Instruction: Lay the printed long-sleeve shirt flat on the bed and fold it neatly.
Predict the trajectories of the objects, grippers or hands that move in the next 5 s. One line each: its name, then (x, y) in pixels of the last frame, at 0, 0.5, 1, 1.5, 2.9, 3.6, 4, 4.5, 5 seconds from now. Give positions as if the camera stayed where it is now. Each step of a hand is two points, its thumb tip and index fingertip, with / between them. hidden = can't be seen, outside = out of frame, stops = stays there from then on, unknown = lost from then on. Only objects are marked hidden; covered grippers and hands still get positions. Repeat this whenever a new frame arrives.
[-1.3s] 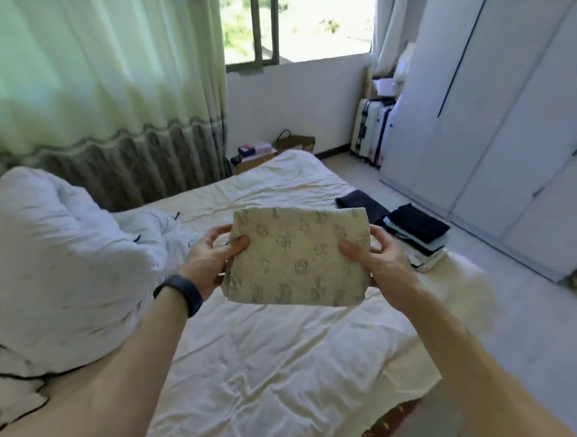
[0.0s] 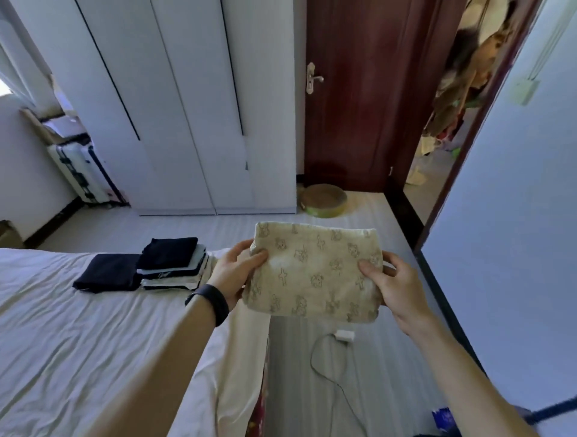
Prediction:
folded cream printed shirt: (314, 271) (309, 199) (248, 211) (233, 192) (131, 193) (105, 248) (116, 266) (113, 262) (117, 270)
left hand: (266, 249)/(263, 241) (273, 185)/(270, 181) (221, 217)/(216, 213) (216, 198)/(209, 199) (131, 200)/(128, 203) (122, 253)/(124, 261) (131, 266)/(134, 274) (122, 256)/(120, 268) (115, 261)/(112, 275)
right hand: (359, 261)/(364, 256) (342, 181)/(343, 178) (263, 187)/(264, 182) (239, 169)/(237, 165) (113, 178)/(109, 177) (76, 239)/(71, 243) (87, 264)/(85, 267) (89, 257)/(77, 265) (105, 264)/(94, 276)

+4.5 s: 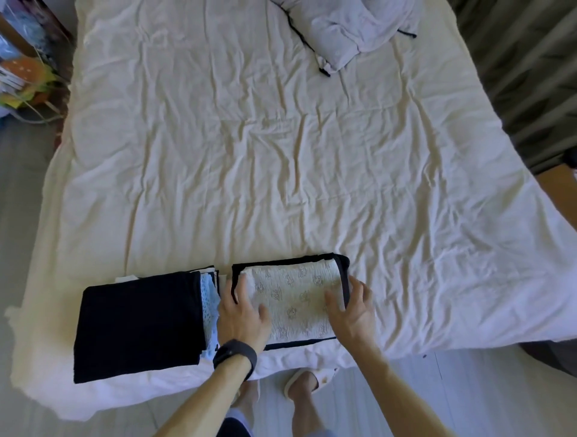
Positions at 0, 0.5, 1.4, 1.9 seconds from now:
left hand: (262, 306)/(246, 275) (291, 306)/(285, 281) (286, 300)/(275, 271) (295, 296)/(288, 270)
right hand: (328, 292)/(347, 278) (304, 293)/(307, 268) (331, 285)/(348, 264) (306, 291)/(309, 268)

